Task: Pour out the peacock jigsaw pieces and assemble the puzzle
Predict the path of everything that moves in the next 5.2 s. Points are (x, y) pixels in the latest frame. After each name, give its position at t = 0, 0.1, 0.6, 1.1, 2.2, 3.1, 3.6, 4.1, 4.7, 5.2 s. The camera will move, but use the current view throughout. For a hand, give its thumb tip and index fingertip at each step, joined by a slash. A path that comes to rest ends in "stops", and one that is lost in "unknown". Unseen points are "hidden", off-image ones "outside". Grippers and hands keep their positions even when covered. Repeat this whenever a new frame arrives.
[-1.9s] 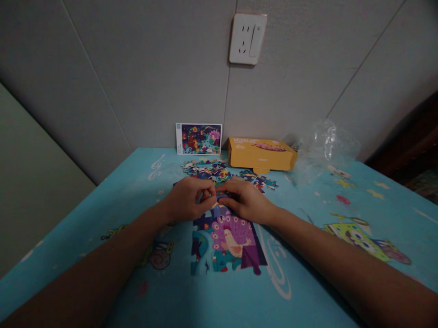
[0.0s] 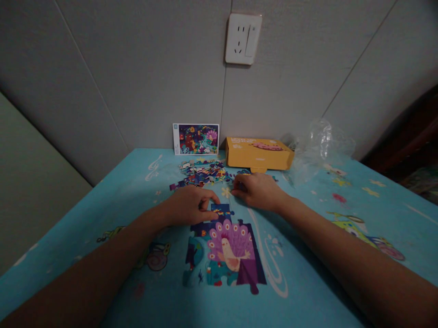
orange puzzle piece: hidden hidden hidden hidden hidden hidden hidden (252, 166) (255, 166) (252, 176)
left hand: (217, 217)/(219, 207) (217, 218)/(219, 209) (208, 187)/(207, 192) (209, 189)/(208, 193) (205, 184)/(205, 188) (206, 185)/(205, 190) (204, 185)/(204, 189) (190, 174)/(189, 167) (205, 187)/(193, 173) (203, 185)/(194, 176)
right hand: (235, 191)/(237, 189) (236, 189)/(237, 189) (244, 174)/(244, 176) (235, 190)/(248, 186) (233, 190)/(235, 180) (237, 185)/(229, 172) (253, 169)/(250, 169) (252, 172)/(252, 165) (268, 161)/(258, 159) (260, 167)/(251, 168)

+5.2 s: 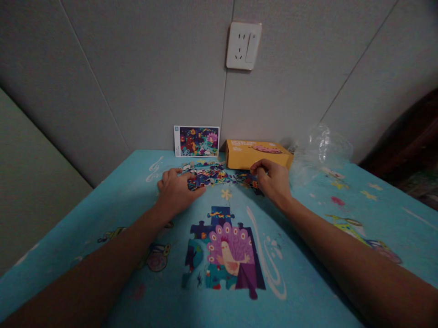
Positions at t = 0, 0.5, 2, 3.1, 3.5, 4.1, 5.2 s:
purple and orange puzzle piece: hidden hidden hidden (192, 172) (195, 169) (217, 184) hidden
red puzzle piece: hidden hidden (195, 181) hidden hidden hidden (218, 180)
left hand: (203, 186)/(194, 177) (202, 192)/(195, 183) (200, 183)/(190, 176) (197, 176)/(188, 167) (204, 175)/(197, 159) (218, 196)/(219, 173) (214, 190)/(213, 174)
right hand: (260, 169)/(251, 170) (252, 173)/(243, 175) (251, 173)/(251, 177) (246, 174)/(245, 174) (239, 173)/(237, 177) (225, 181)/(226, 188) (229, 177)/(231, 189)

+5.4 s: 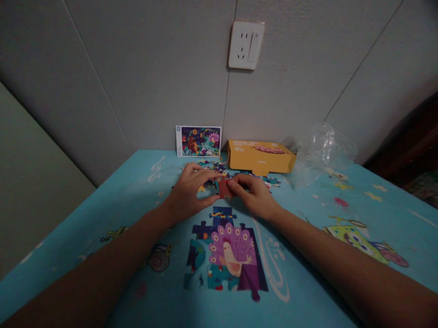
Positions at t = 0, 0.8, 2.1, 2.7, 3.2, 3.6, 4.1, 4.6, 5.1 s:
red puzzle piece: (225, 188) (250, 177) (249, 176) hidden hidden hidden hidden hidden hidden
purple puzzle piece with green leaf: hidden hidden (221, 199) (220, 190) (221, 186) (222, 186) (222, 187) (242, 175) (246, 176)
left hand: (219, 195)/(223, 176) (194, 193)/(177, 184) (216, 192)/(218, 189) (221, 203)/(219, 193) (219, 196)/(221, 178) (219, 197)/(222, 179) (219, 199)/(222, 178) (192, 178)/(196, 170) (193, 180)/(189, 172)
right hand: (228, 183)/(232, 194) (252, 173)/(256, 171) (226, 193)/(236, 200) (226, 186)/(235, 195) (229, 183)/(237, 192) (229, 184)/(239, 193) (231, 183)/(239, 193) (250, 171)/(252, 179) (256, 170)/(257, 180)

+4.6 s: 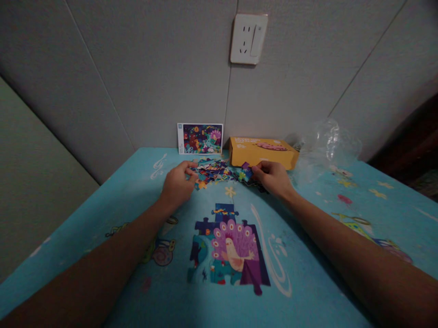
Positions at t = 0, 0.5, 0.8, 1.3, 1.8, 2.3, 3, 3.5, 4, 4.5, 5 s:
light blue patterned puzzle piece: hidden hidden hidden hidden (191, 168) (187, 166) (219, 177) (224, 179) (226, 182) (247, 164) (248, 172)
left hand: (194, 175)/(198, 167) (195, 177)/(191, 170) (202, 179)/(196, 169) (198, 174)/(191, 166) (192, 173)/(193, 169) (190, 170)/(189, 162) (220, 188)/(221, 165) (221, 190)/(221, 168) (220, 191)/(222, 169) (204, 177)/(203, 168) (208, 184)/(199, 175)
right hand: (252, 168)/(254, 176) (258, 168)/(259, 177) (256, 167)/(259, 168) (247, 170)/(245, 172) (244, 171)/(243, 173) (245, 171)/(244, 173) (228, 186)/(226, 179) (227, 189)/(225, 174) (230, 187)/(224, 172) (251, 166)/(247, 162) (255, 173)/(249, 170)

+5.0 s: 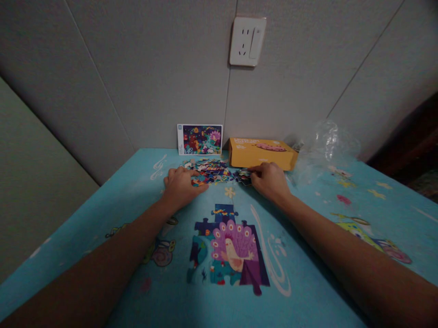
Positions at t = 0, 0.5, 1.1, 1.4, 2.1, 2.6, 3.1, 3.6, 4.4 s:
red and teal puzzle piece: hidden (200, 181) (207, 182) (209, 186) (210, 190) stops
teal and white puzzle piece: hidden hidden hidden hidden (189, 166) (189, 166) (189, 166) (200, 166) (228, 172)
left hand: (207, 184)/(199, 175) (206, 186)/(198, 176) (205, 186)/(199, 181) (201, 187)/(202, 182) (188, 173)/(186, 173) (179, 173)/(182, 165) (184, 170)/(191, 160) (200, 170)/(198, 162) (209, 176)/(222, 176)
right hand: (255, 173)/(248, 171) (252, 173)/(246, 173) (244, 177)/(237, 176) (244, 177)/(237, 177) (244, 178)/(237, 178) (244, 179)/(237, 179) (245, 177)/(239, 177) (247, 176)/(239, 177) (240, 176)/(231, 171)

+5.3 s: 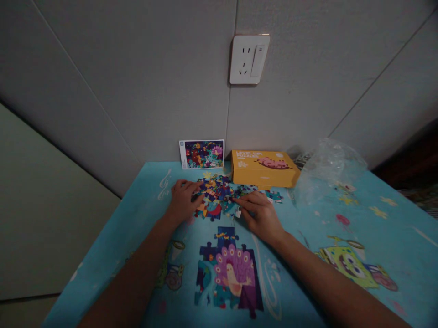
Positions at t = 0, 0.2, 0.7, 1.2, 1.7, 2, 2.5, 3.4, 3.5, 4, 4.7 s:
dark purple puzzle piece: hidden hidden hidden (199, 188) (197, 187) (205, 188) (222, 193) (193, 191) (194, 195) hidden hidden
left hand: (202, 195)/(204, 185) (195, 183)/(197, 184) (198, 192)/(201, 183) (200, 192)/(196, 180) (199, 191)/(195, 183) (202, 186)/(195, 183) (217, 196)/(210, 193) (187, 187)/(189, 185) (191, 190)/(193, 187) (212, 200)/(212, 184) (215, 198)/(214, 191)

